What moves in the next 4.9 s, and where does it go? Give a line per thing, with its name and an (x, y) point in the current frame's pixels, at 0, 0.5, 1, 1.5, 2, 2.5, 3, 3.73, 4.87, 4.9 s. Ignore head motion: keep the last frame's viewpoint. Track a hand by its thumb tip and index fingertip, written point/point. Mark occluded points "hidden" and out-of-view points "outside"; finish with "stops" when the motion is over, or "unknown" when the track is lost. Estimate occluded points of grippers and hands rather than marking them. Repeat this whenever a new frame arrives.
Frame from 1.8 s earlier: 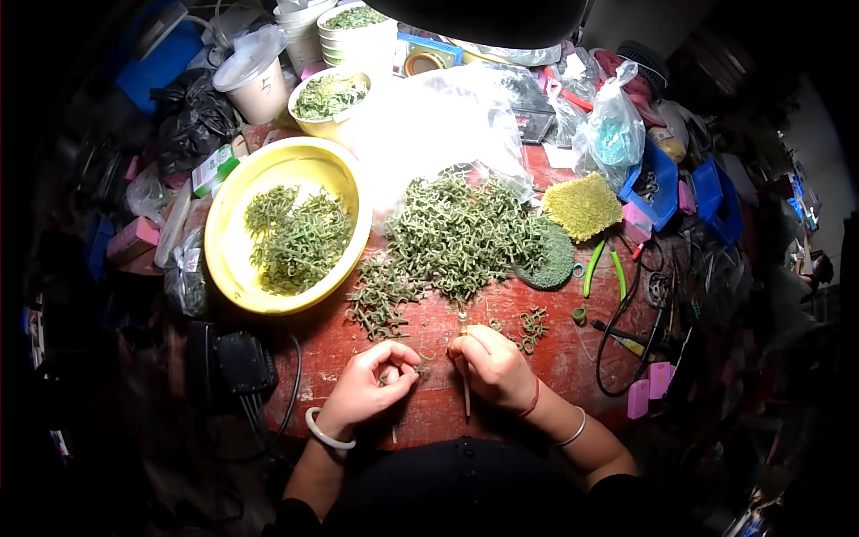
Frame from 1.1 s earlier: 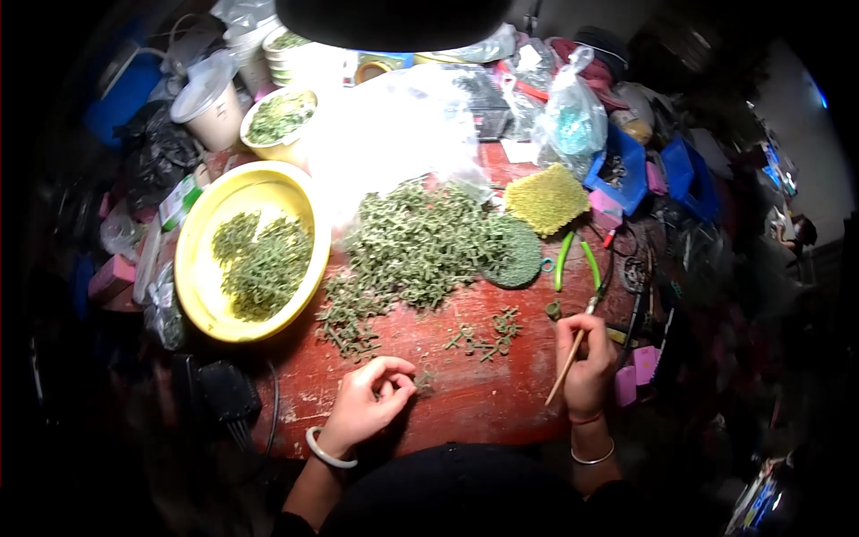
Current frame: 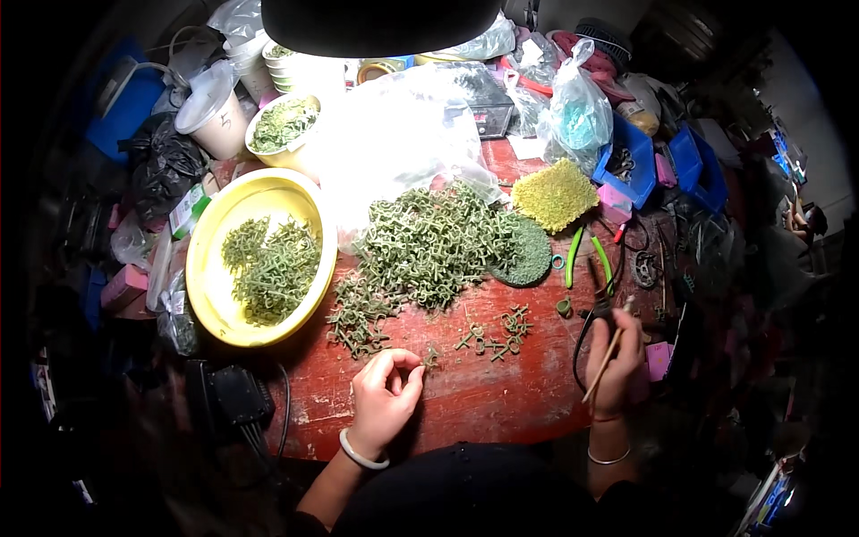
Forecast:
wooden-handled craft knife: (608, 352) (581, 375) (539, 394) (543, 375) (524, 385) (523, 384) stops
black soldering iron: (601, 303) (555, 342) (502, 366) (502, 352) (489, 360) stops
left hand: (417, 369)/(412, 363) (425, 371)/(426, 365) (417, 376)/(422, 366) (421, 377)/(427, 368) (420, 375)/(429, 366) stops
right hand: (601, 321)/(615, 313) (558, 359)/(571, 343) (513, 384)/(521, 370) (519, 371)/(528, 352) (501, 378)/(511, 361) (502, 376)/(513, 358) (499, 379)/(510, 363) stops

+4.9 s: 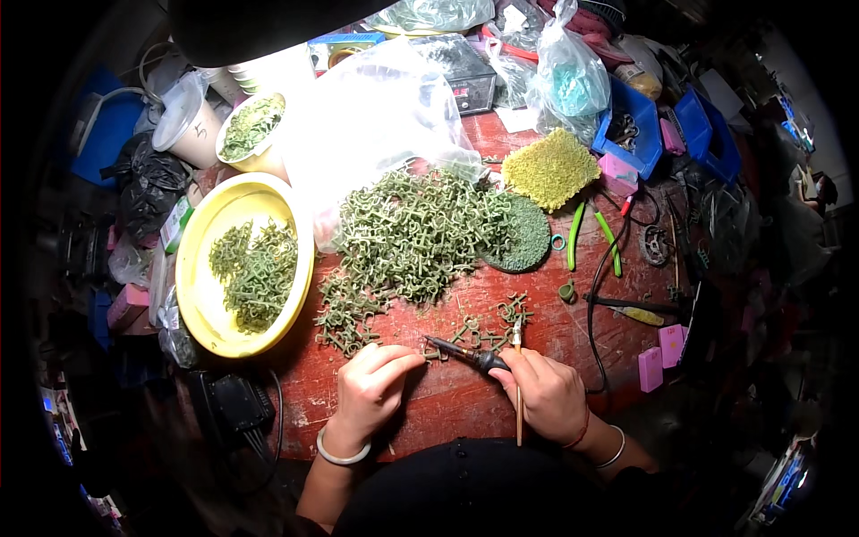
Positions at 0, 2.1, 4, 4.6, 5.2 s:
wooden-handled craft knife: (518, 381) (519, 381) (521, 377) (543, 379) (544, 378)
black soldering iron: (483, 360) (483, 361) (480, 351) (516, 350) (518, 350)
small green wax piece: (434, 354) hidden (427, 332) (431, 330) (416, 331)
right hand: (496, 376)/(506, 356) (495, 378)/(505, 357) (491, 364)/(504, 348) (513, 362)/(533, 341) (515, 360)/(536, 339)

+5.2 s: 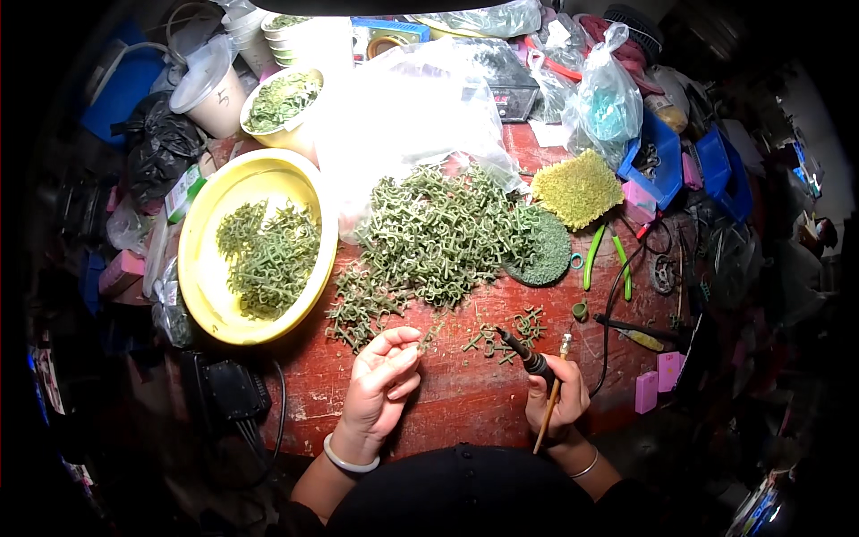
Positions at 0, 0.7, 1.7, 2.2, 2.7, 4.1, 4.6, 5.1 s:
wooden-handled craft knife: (553, 392) (551, 391) (551, 370) (551, 356) (533, 347) (538, 371) stops
black soldering iron: (533, 362) (528, 361) (665, 306) stops
small green wax piece: (431, 334) (429, 334) (450, 322) (453, 327) (454, 327) (465, 341) stops
left hand: (410, 352)/(412, 332) (408, 352)/(412, 334) (427, 342)/(434, 323) (432, 344)/(433, 324) (432, 345)/(431, 323) (443, 353)/(428, 335) stops
right hand: (527, 372)/(549, 353) (523, 371)/(545, 353) (658, 319)/(669, 309) (566, 358)/(533, 303) (514, 322)/(518, 307) (506, 354)/(498, 340) stops

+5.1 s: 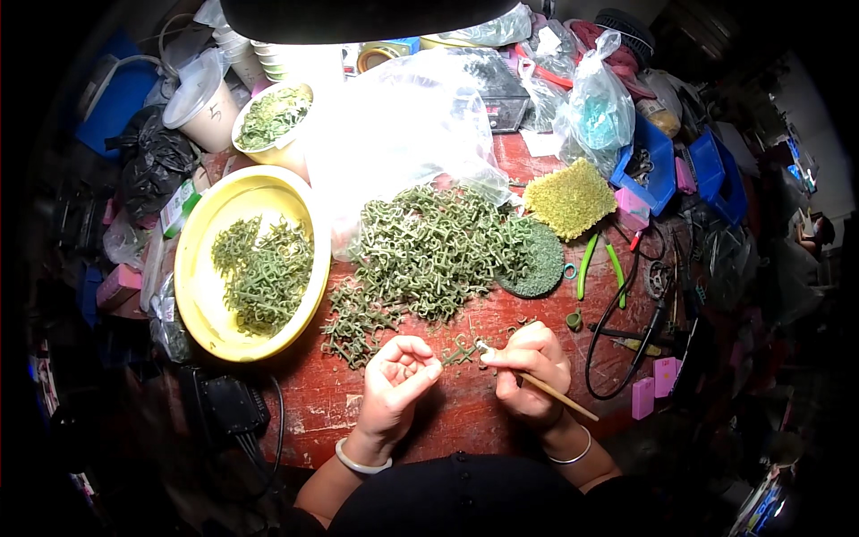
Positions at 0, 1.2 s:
wooden-handled craft knife: (534, 380) (560, 371)
left hand: (435, 369)/(425, 351) (261, 292)/(247, 286)
right hand: (498, 367)/(490, 355) (531, 344)/(529, 332)

